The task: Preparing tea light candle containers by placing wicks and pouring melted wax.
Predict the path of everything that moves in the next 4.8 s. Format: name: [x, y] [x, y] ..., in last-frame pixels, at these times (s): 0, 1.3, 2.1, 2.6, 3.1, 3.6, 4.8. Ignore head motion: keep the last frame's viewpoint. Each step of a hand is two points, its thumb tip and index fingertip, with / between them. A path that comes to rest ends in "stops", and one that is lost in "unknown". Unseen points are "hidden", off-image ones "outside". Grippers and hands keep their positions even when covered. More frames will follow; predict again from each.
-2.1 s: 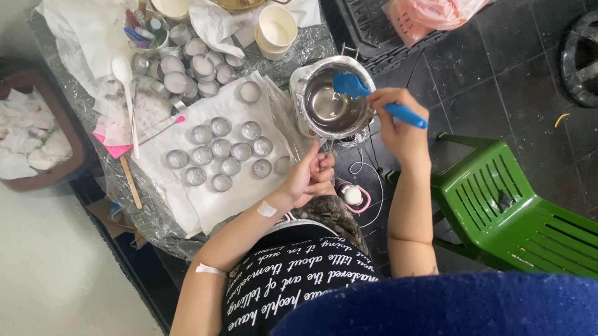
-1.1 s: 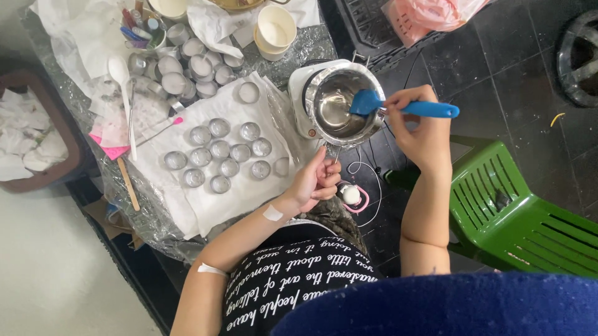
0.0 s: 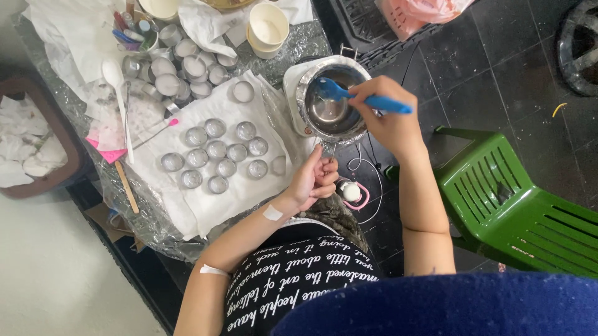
steel melting pot: [335, 98] [335, 100] [335, 99] [324, 93] [324, 94] [322, 93] [248, 122]
blue silicone spatula: [363, 98] [377, 107] [384, 113] [375, 110] [370, 115] [366, 119] [313, 117]
left hand: [317, 144]/[323, 171] [313, 139]/[314, 168] [306, 142]/[305, 170] [300, 136]/[300, 165] [299, 138]/[299, 166] [297, 138]/[298, 166] [266, 180]/[274, 179]
right hand: [357, 100]/[361, 97] [370, 110]/[380, 97] [376, 118]/[381, 117] [370, 114]/[373, 113] [367, 118]/[369, 118] [364, 123]/[365, 122] [332, 110]/[326, 106]

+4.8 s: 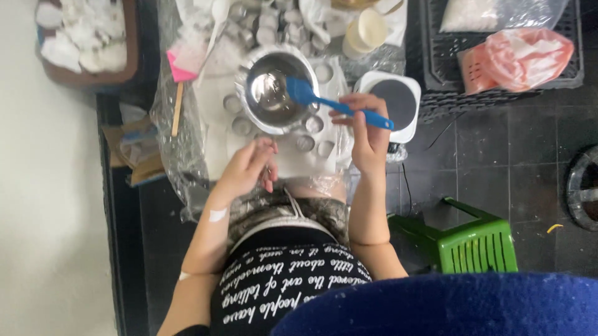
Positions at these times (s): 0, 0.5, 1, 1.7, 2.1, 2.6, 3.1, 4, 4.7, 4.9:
steel melting pot: [278, 90] [250, 90] [254, 94] [250, 103] [255, 108] [257, 109] [253, 108] [249, 106] [239, 86] [220, 77]
blue silicone spatula: [339, 106] [304, 107] [301, 112] [334, 120] [333, 129] [310, 122] [323, 123] [334, 123] [451, 11] outside
left hand: [268, 148]/[275, 152] [258, 152]/[257, 149] [257, 152]/[254, 149] [247, 159]/[244, 157] [249, 161]/[247, 158] [250, 162]/[248, 159] [247, 162]/[244, 160] [245, 161]/[244, 159] [237, 147]/[241, 147] [229, 143]/[234, 141]
right hand: [358, 107]/[355, 102] [323, 111]/[323, 104] [332, 108]/[328, 106] [369, 117]/[364, 115] [362, 129]/[362, 123] [336, 124]/[336, 120] [360, 117]/[357, 115] [372, 119]/[369, 119] [477, 20]/[478, 23] outside

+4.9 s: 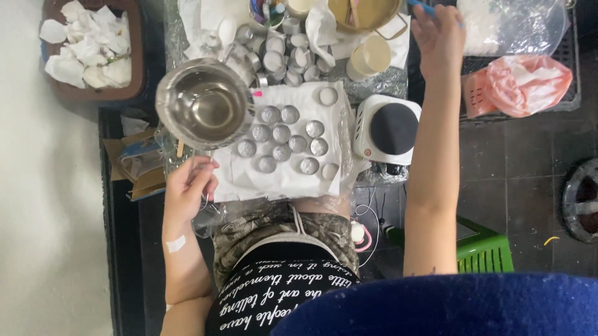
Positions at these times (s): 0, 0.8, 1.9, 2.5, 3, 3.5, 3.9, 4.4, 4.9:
steel melting pot: [204, 104] [174, 104] [174, 101] [207, 108] [240, 126] [234, 130] [233, 133] [213, 140] [212, 140]
blue silicone spatula: [422, 7] hidden [372, 36] stops
white plastic spoon: [225, 42] [225, 42] [230, 63] [312, 102] [291, 136] [291, 138] [286, 141] [300, 150] [293, 161]
left hand: [211, 168]/[217, 166] [192, 166]/[201, 165] [184, 160]/[194, 161] [217, 172]/[217, 167] [237, 184]/[236, 182] [228, 188]/[225, 185] [226, 190]/[222, 187] [209, 198]/[205, 195] [208, 197]/[205, 195]
right hand: [444, 9]/[444, 8] outside [238, 64]/[232, 56] [360, 108]/[356, 104] [322, 128]/[319, 128] [329, 129]/[324, 128] [324, 129]/[317, 132] [339, 138]/[331, 140] [325, 159]/[320, 157]

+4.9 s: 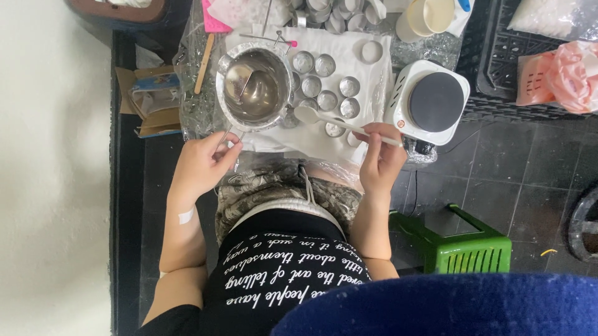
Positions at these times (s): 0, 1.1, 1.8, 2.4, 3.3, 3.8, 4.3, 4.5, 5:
steel melting pot: [254, 86] [278, 85] [270, 78] [273, 74] [268, 73] [277, 76] [271, 68] [265, 65] [263, 61]
white plastic spoon: [347, 126] [331, 108] [362, 112] [361, 115] [368, 111] [320, 101] [335, 101] [346, 103] [354, 110]
left hand: [241, 148]/[237, 145] [259, 144]/[255, 139] [254, 140]/[250, 136] [254, 134]/[251, 130] [251, 134]/[248, 130] [256, 135]/[252, 131] [254, 129]/[249, 126] [251, 125]/[246, 125] [250, 126]/[247, 122]
right hand: [376, 130]/[370, 128] [366, 108]/[360, 107] [402, 112]/[392, 113] [390, 120]/[382, 119] [410, 121]/[403, 117] [351, 108]/[346, 104] [372, 106]/[365, 104] [384, 108]/[377, 107] [384, 119]/[380, 116]

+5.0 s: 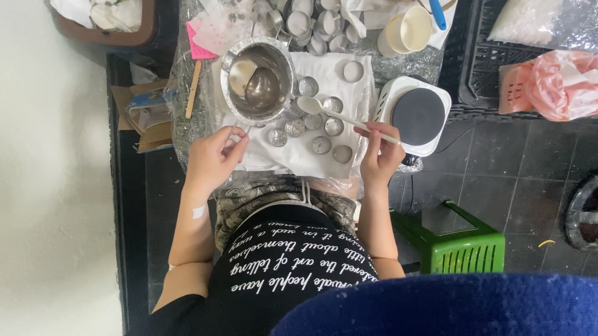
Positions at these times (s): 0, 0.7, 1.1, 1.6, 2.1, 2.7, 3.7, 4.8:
steel melting pot: [257, 79] [266, 84] [279, 89] [282, 89] [284, 90] [283, 90] [295, 95] [294, 88]
white plastic spoon: [348, 120] [347, 112] [323, 115] [347, 123] [361, 134] [368, 130] [352, 122] [380, 126]
left hand: [248, 141]/[244, 137] [252, 145]/[250, 143] [260, 148]/[256, 143] [263, 147]/[258, 143] [263, 146]/[258, 142] [262, 147]/[257, 143] [269, 150]/[264, 144] [271, 145]/[267, 139]
right hand: [377, 129]/[372, 125] [385, 119]/[377, 116] [354, 119]/[349, 117] [384, 127]/[376, 126] [394, 142]/[389, 139] [407, 140]/[401, 137] [390, 127]/[381, 126] [414, 140]/[409, 136]

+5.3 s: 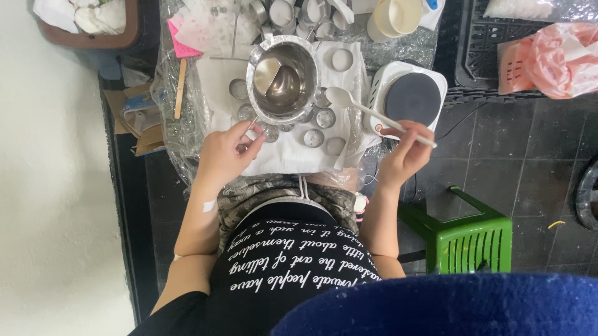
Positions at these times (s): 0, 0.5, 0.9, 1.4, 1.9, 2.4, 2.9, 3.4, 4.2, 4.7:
steel melting pot: [283, 79] [292, 88] [297, 87] [296, 86] [297, 87] [295, 84] [302, 96] [304, 99] [292, 94] [260, 79]
white plastic spoon: [378, 116] [356, 110] [343, 113] [380, 124] [379, 133] [391, 129] [362, 125] [352, 119] [370, 142] [375, 134]
left hand: [263, 140]/[258, 133] [269, 143]/[263, 137] [270, 143]/[264, 139] [271, 142]/[265, 137] [272, 142]/[266, 137] [270, 143]/[265, 137] [272, 149]/[267, 143] [271, 150]/[266, 145] [265, 147]/[259, 144] [245, 141]/[239, 136]
right hand: [414, 131]/[407, 125] [391, 122]/[385, 119] [380, 112]/[372, 111] [422, 127]/[411, 127] [413, 142]/[404, 139] [432, 136]/[422, 133] [396, 133]/[386, 129] [392, 116]/[383, 115] [405, 147]/[398, 143] [417, 135]/[407, 135]

